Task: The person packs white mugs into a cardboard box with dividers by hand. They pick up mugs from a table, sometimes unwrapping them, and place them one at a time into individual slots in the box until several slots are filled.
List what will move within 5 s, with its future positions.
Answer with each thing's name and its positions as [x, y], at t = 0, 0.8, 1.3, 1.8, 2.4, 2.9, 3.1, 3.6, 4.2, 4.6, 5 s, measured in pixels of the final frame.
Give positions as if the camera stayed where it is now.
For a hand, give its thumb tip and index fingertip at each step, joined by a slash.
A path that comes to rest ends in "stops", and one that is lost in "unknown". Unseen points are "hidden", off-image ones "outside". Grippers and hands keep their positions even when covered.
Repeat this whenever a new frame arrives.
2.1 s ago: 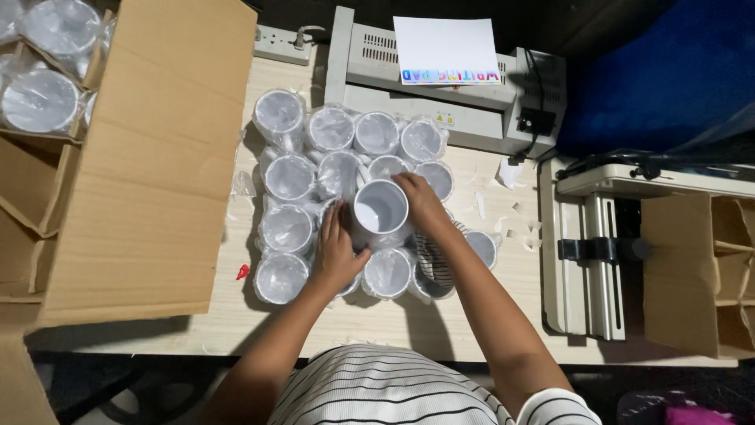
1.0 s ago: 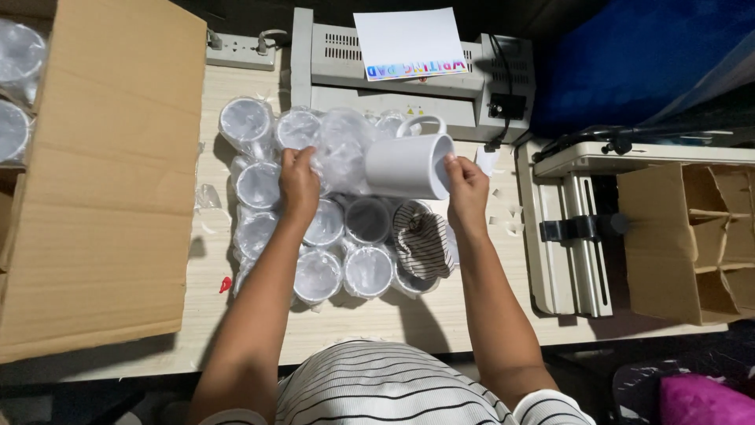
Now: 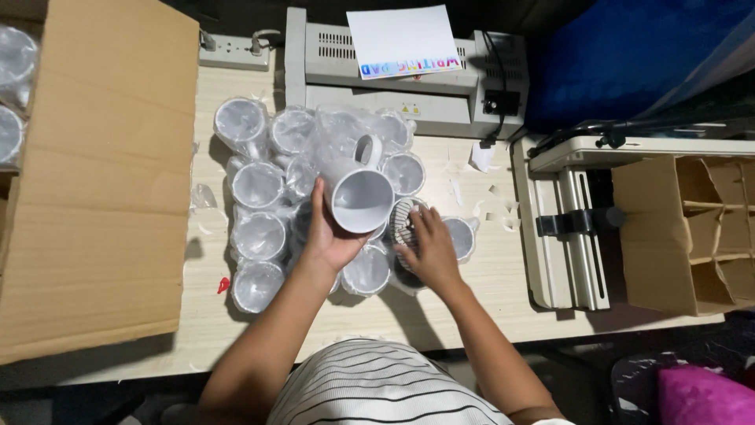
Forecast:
white ceramic mug: [357, 195] [367, 190] [389, 200] [389, 207] [388, 200] [390, 199] [392, 192] [381, 194] [369, 171] [352, 181] [362, 179]
striped cloth: [406, 228] [399, 198] [393, 248] hidden hidden [406, 244] [401, 244] [387, 243] [418, 219] [451, 203] [375, 237]
left hand: [314, 178]/[360, 178] [342, 182]/[374, 179] [380, 198]/[353, 165] [377, 194]/[369, 168] [349, 181]/[362, 166] [343, 199]/[345, 144] [358, 196]/[344, 156] [348, 184]/[351, 158] [331, 160]/[358, 161] [302, 163]/[358, 155] [330, 172]/[331, 162]
right hand: [398, 243]/[414, 210] [391, 227]/[387, 213] [393, 240]/[382, 205] [360, 272]/[373, 212] [372, 265]/[369, 199] [456, 210]/[393, 189] [368, 262]/[373, 191] [423, 215]/[379, 189] [436, 231]/[427, 196] [480, 228]/[479, 194] [366, 260]/[366, 213]

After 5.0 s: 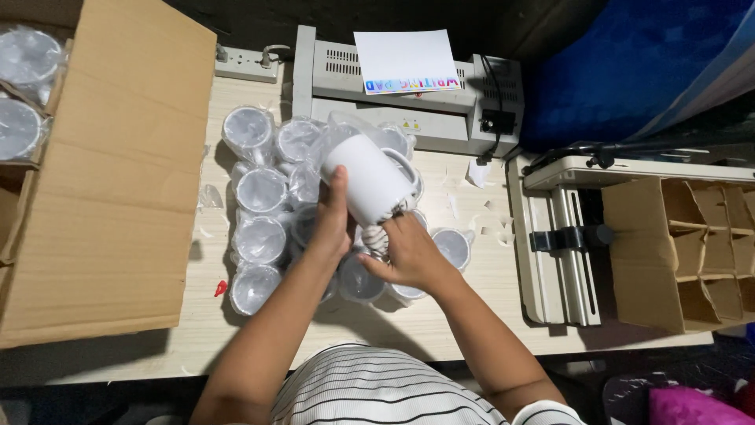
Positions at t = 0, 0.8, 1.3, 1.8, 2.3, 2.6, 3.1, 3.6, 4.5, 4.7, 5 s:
white ceramic mug: [367, 179] [401, 193] [383, 208] [387, 208] [391, 213] [381, 192] [394, 222] [380, 201] [380, 201] [374, 198] [389, 210]
striped cloth: [377, 236] [386, 249] [392, 257] [400, 266] [407, 274] [467, 202] [428, 209] [421, 190] [412, 220] [411, 204] [426, 198]
left hand: [338, 171]/[337, 164] [324, 175]/[349, 159] [346, 195]/[357, 161] [375, 206]/[364, 172] [360, 215]/[365, 169] [360, 199]/[350, 158] [389, 240]/[381, 175] [397, 217]/[349, 170] [342, 185]/[382, 189] [348, 182]/[367, 183] [359, 196]/[393, 199]
right hand: [369, 257]/[371, 211] [381, 231]/[379, 215] [440, 225]/[376, 206] [367, 250]/[365, 229] [419, 251]/[400, 216] [471, 214]/[461, 214] [429, 198]/[414, 199] [422, 199]/[412, 194] [422, 195]/[408, 191] [417, 199]/[404, 201] [429, 180]/[413, 180]

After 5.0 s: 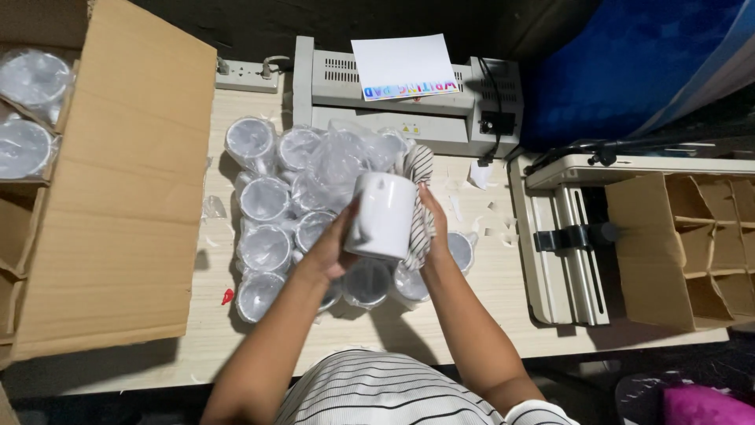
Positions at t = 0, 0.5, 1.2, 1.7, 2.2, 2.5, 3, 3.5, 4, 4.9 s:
white ceramic mug: [382, 216] [373, 191] [358, 187] [388, 203] [392, 207] [391, 211] [362, 213] [357, 235] [402, 225] [442, 245]
clear plastic bag: [339, 162] [339, 162] [339, 162] [339, 162] [339, 162] [339, 162] [339, 162] [339, 162] [339, 162] [360, 171]
striped cloth: [419, 203] [393, 220] [425, 206] [379, 260] [392, 262] [416, 251] [467, 195] [416, 224] [419, 249] [419, 249]
left hand: [351, 204]/[386, 206] [340, 189]/[376, 187] [318, 180]/[363, 175] [364, 206]/[361, 190] [373, 220]/[374, 187] [350, 226]/[368, 199] [317, 205]/[356, 207] [307, 212]/[351, 208] [372, 240]/[375, 182] [341, 190]/[361, 167]
right hand: [421, 185]/[405, 186] [414, 220]/[409, 204] [428, 208]/[430, 195] [392, 247]/[379, 210] [444, 206]/[393, 194] [443, 202]/[412, 200] [465, 182]/[453, 202] [403, 248]/[415, 225] [411, 238]/[392, 246] [425, 229]/[426, 215]

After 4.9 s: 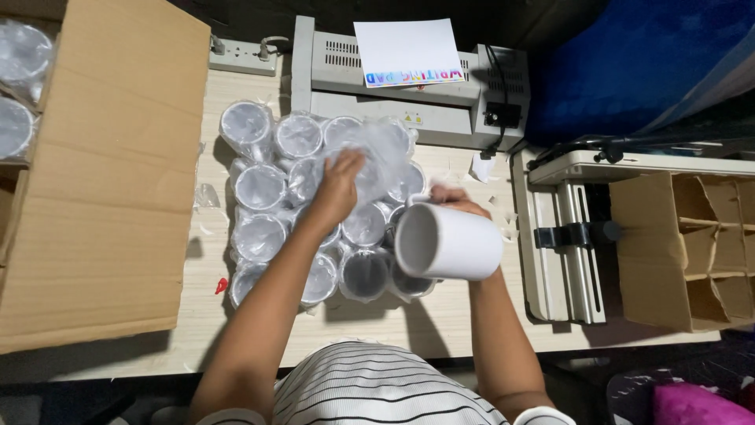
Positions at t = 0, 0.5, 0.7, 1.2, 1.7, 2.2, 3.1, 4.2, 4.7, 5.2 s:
white ceramic mug: [448, 242] [395, 234] [393, 235] [407, 208] [388, 200] [360, 198] [357, 191] [357, 194] [351, 195] [351, 193]
clear plastic bag: [366, 163] [375, 182] [366, 193] [389, 178] [377, 206] [345, 193] [364, 189] [367, 181] [338, 193] [335, 191]
left hand: [345, 180]/[365, 157] [363, 216]/[395, 200] [376, 228]/[418, 221] [355, 211]/[355, 191] [388, 254]/[387, 247] [338, 223]/[336, 221] [358, 227]/[348, 198] [366, 209]/[350, 211] [358, 220]/[344, 198] [362, 213]/[351, 193]
right hand: [432, 225]/[432, 211] [399, 219]/[393, 206] [401, 218]/[401, 213] [417, 200]/[427, 180] [430, 173]/[416, 177] [358, 179]/[377, 181] [394, 161]/[390, 156] [382, 216]/[396, 167] [360, 202]/[353, 190] [363, 191]/[360, 176]

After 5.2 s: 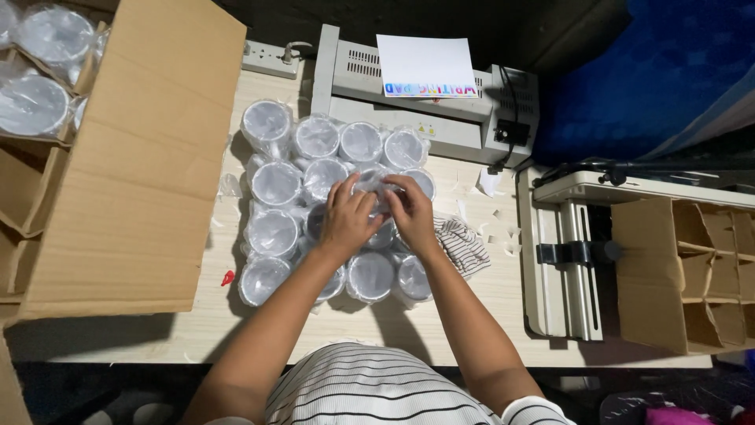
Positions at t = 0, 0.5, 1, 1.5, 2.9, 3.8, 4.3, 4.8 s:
white ceramic mug: [374, 196] [374, 192] [375, 192] [375, 192] [371, 195] [364, 175] [126, 55] outside
clear plastic bag: [373, 189] [374, 186] [375, 186] [375, 186] [369, 190] [362, 171] [128, 43] outside
left hand: [383, 216]/[374, 195] [376, 216]/[372, 194] [373, 206]/[371, 181] [378, 210]/[370, 209] [376, 216]/[374, 208] [375, 203]/[359, 189] [37, 63]/[97, 27] outside
right hand: [387, 195]/[384, 180] [375, 210]/[376, 194] [368, 206]/[372, 182] [374, 196]/[377, 177] [368, 205]/[368, 187] [380, 158]/[376, 144] outside outside

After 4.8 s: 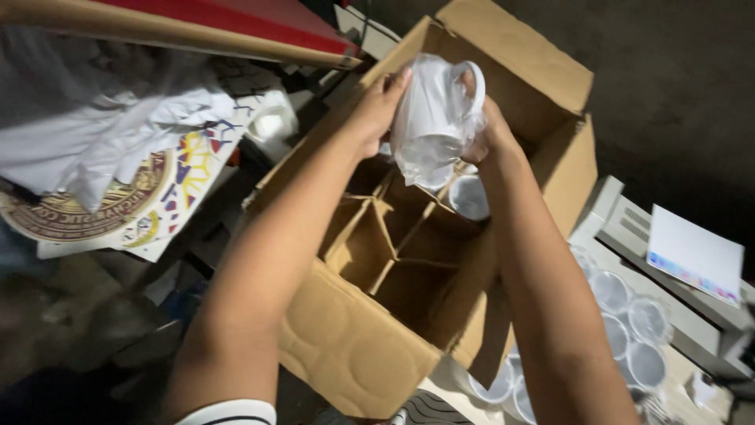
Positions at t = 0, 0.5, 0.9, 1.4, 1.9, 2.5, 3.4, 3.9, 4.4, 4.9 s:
white ceramic mug: [432, 112] [414, 135] [389, 155] [380, 172] [374, 173] [378, 169] [375, 174] [370, 183] [371, 180] [374, 179]
clear plastic bag: [432, 122] [410, 142] [387, 161] [378, 178] [371, 180] [376, 174] [372, 178] [368, 187] [371, 184] [373, 183]
left hand: [410, 71]/[409, 73] [424, 79]/[411, 82] [415, 132]/[408, 103] [382, 155]/[394, 141] [358, 162]/[366, 159] [362, 170]/[364, 170] [358, 170]/[360, 172] [357, 164]/[360, 162] [355, 178]/[357, 177] [353, 179]/[355, 177]
right hand: [469, 71]/[437, 86] [447, 106]/[424, 116] [419, 122]/[407, 137] [390, 152]/[406, 167] [385, 195]/[388, 180] [395, 194]/[387, 185] [391, 198]/[392, 198] [374, 194]/[370, 181] [392, 188]/[389, 182] [388, 200]/[394, 192]

